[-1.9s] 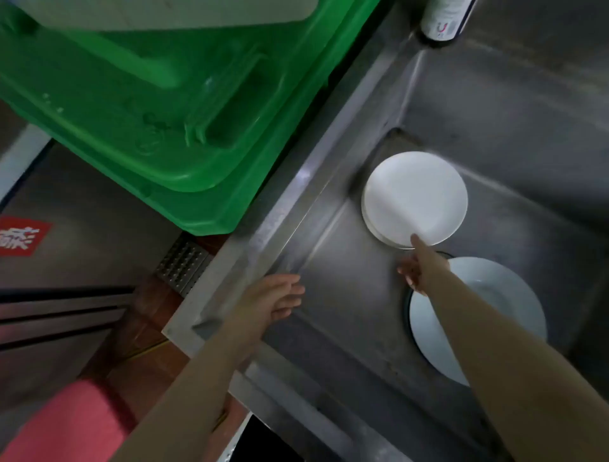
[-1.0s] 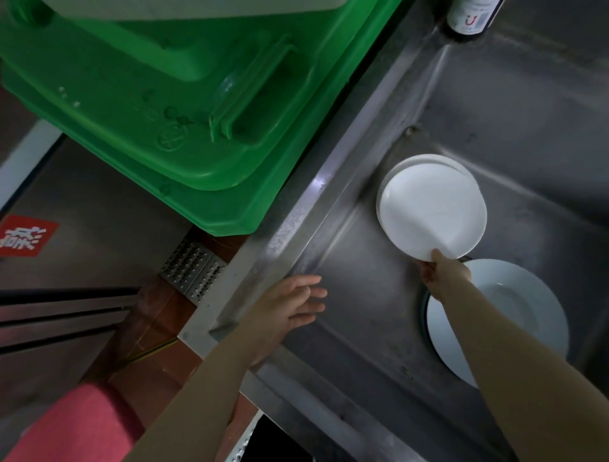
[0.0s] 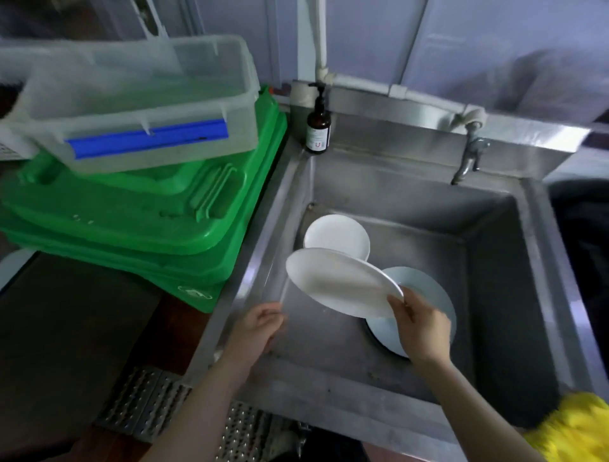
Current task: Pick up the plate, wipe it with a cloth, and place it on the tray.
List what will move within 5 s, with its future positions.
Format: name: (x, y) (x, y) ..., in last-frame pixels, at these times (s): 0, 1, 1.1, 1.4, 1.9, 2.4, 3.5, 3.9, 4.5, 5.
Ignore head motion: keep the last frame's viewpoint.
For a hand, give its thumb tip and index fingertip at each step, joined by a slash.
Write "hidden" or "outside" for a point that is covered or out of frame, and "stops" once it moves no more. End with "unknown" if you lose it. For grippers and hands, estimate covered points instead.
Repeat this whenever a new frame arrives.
white plate: (344, 283) (477, 348) (487, 355) (498, 362) (507, 382) (509, 383) (496, 291) outside outside outside
yellow and black cloth: (574, 432) (574, 432) (574, 432) (526, 423) (509, 424) (521, 407) (445, 315) (500, 233) outside outside
left hand: (280, 319)/(283, 309) (425, 368)/(434, 344) (441, 379)/(451, 355) (463, 391)/(467, 363) (478, 414)/(481, 386) (477, 413)/(480, 386) (445, 325)/(448, 293) (518, 260)/(536, 240) outside outside
right hand: (394, 295)/(388, 293) (542, 414)/(523, 413) (582, 433)/(568, 422) outside outside outside/(608, 433) (588, 420)/(517, 379) outside outside outside

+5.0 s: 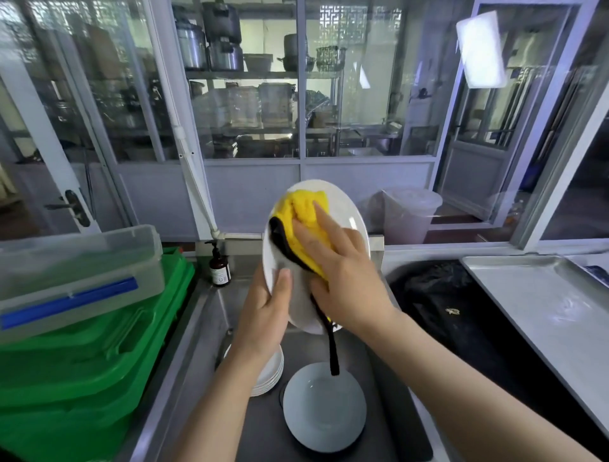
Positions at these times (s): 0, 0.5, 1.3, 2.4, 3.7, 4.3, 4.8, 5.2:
white plate: (315, 255) (306, 274) (306, 260) (334, 287) (365, 263) (330, 271) (314, 303) (280, 303)
yellow and black cloth: (299, 227) (272, 292) (359, 235) (388, 330) (396, 269) (363, 278) (293, 249) (322, 248)
left hand: (283, 264)/(293, 256) (265, 281)/(293, 279) (283, 289)/(282, 267) (273, 291)/(295, 292) (356, 293)/(362, 282) (319, 303)/(323, 293) (305, 320)/(307, 308) (255, 338)/(262, 328)
right hand: (317, 269)/(291, 221) (281, 317)/(265, 303) (383, 268)/(357, 236) (385, 275)/(367, 269) (396, 298)/(367, 265) (381, 311)/(346, 278) (320, 273)/(284, 241) (331, 250)/(318, 220)

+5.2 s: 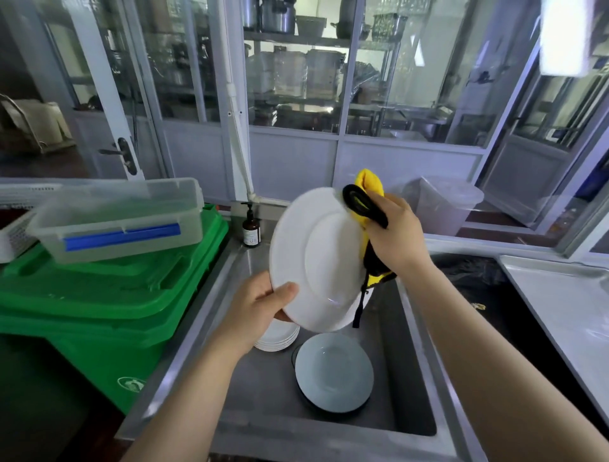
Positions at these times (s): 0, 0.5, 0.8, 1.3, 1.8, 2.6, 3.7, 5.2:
white plate: (322, 259) (277, 226) (269, 218) (300, 230) (321, 253) (316, 224) (356, 315) (455, 340)
yellow and black cloth: (368, 214) (333, 246) (313, 252) (355, 291) (393, 290) (384, 239) (434, 381) (448, 428)
left hand: (296, 286)/(301, 281) (257, 253)/(259, 240) (252, 243)/(254, 229) (270, 261)/(277, 242) (242, 250)/(277, 245) (294, 230)/(294, 220) (341, 314)/(342, 304) (389, 343)/(410, 313)
right hand: (373, 220)/(364, 189) (343, 279)/(325, 239) (321, 282)/(301, 243) (352, 252)/(346, 251) (384, 257)/(377, 245) (381, 268)/(383, 235) (451, 408)/(431, 375) (487, 370)/(462, 345)

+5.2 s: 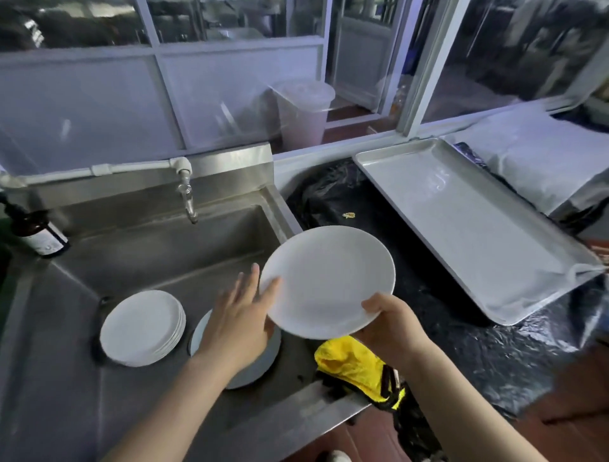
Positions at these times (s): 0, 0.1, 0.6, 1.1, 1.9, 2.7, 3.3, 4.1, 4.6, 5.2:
white plate: (327, 282) (338, 278) (383, 239) (417, 197) (421, 179) stops
left hand: (264, 316)/(276, 270) (271, 306)/(280, 258) (361, 252)/(368, 235) (382, 199)/(372, 193) (351, 201)/(355, 194) (314, 232)/(322, 222) (78, 450)/(94, 424) outside/(18, 458) outside/(64, 451) outside/(66, 452)
right hand: (361, 310)/(334, 288) (373, 307)/(344, 283) (432, 262)/(417, 261) (445, 215)/(439, 215) (430, 189)/(428, 189) (391, 225)/(378, 225) (231, 378)/(220, 382) (173, 372)/(171, 374) (155, 340)/(166, 347) (168, 347)/(172, 344)

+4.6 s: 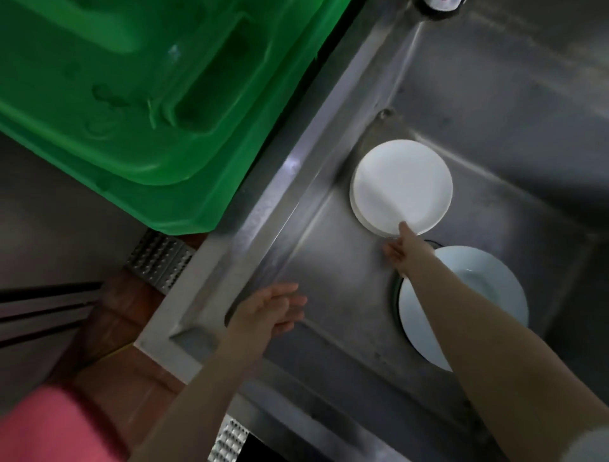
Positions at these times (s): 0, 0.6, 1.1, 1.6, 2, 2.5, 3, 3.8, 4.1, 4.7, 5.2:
white plate: (403, 187) (399, 198) (402, 240) (421, 316) outside outside outside outside outside outside hidden
left hand: (283, 302)/(297, 290) (283, 298)/(296, 286) (272, 303)/(284, 290) (233, 323)/(252, 310) (269, 407)/(264, 376) outside outside outside outside outside unknown
right hand: (398, 221)/(397, 235) (400, 239)/(403, 237) (424, 287)/(423, 275) (497, 415)/(484, 417) outside unknown

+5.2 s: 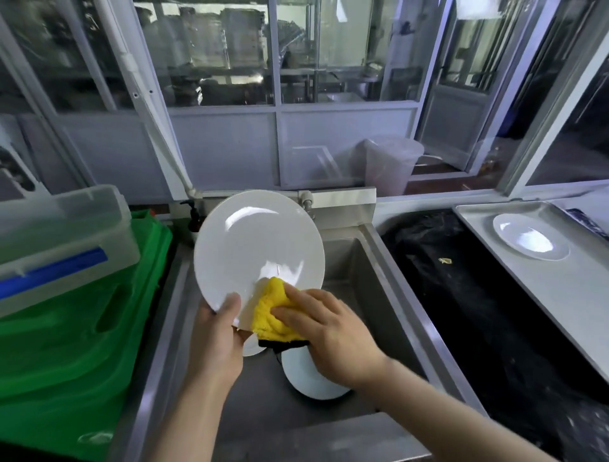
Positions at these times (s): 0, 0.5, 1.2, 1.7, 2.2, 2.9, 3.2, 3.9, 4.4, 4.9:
white plate: (259, 259) (245, 236) (243, 248) (230, 253) (208, 251) (166, 242) (173, 248) (277, 252) (274, 241) (224, 230)
yellow and black cloth: (278, 314) (233, 273) (267, 209) (161, 261) (161, 298) (177, 296) (225, 257) (290, 301) (323, 304) (308, 231)
left hand: (237, 295)/(233, 267) (202, 253)/(223, 244) (217, 270)/(219, 253) (214, 309)/(220, 264) (141, 276)/(186, 263) (109, 268)/(138, 250) (119, 271)/(133, 259) (238, 292)/(252, 248) (184, 252)/(234, 251) (212, 266)/(205, 243)
right hand: (309, 327)/(277, 312) (267, 292)/(238, 277) (296, 237)/(278, 182) (209, 289)/(169, 255) (191, 324)/(169, 317) (240, 307)/(184, 297) (272, 272)/(229, 255) (355, 200)/(279, 220) (331, 229)/(303, 232) (312, 255)/(293, 225)

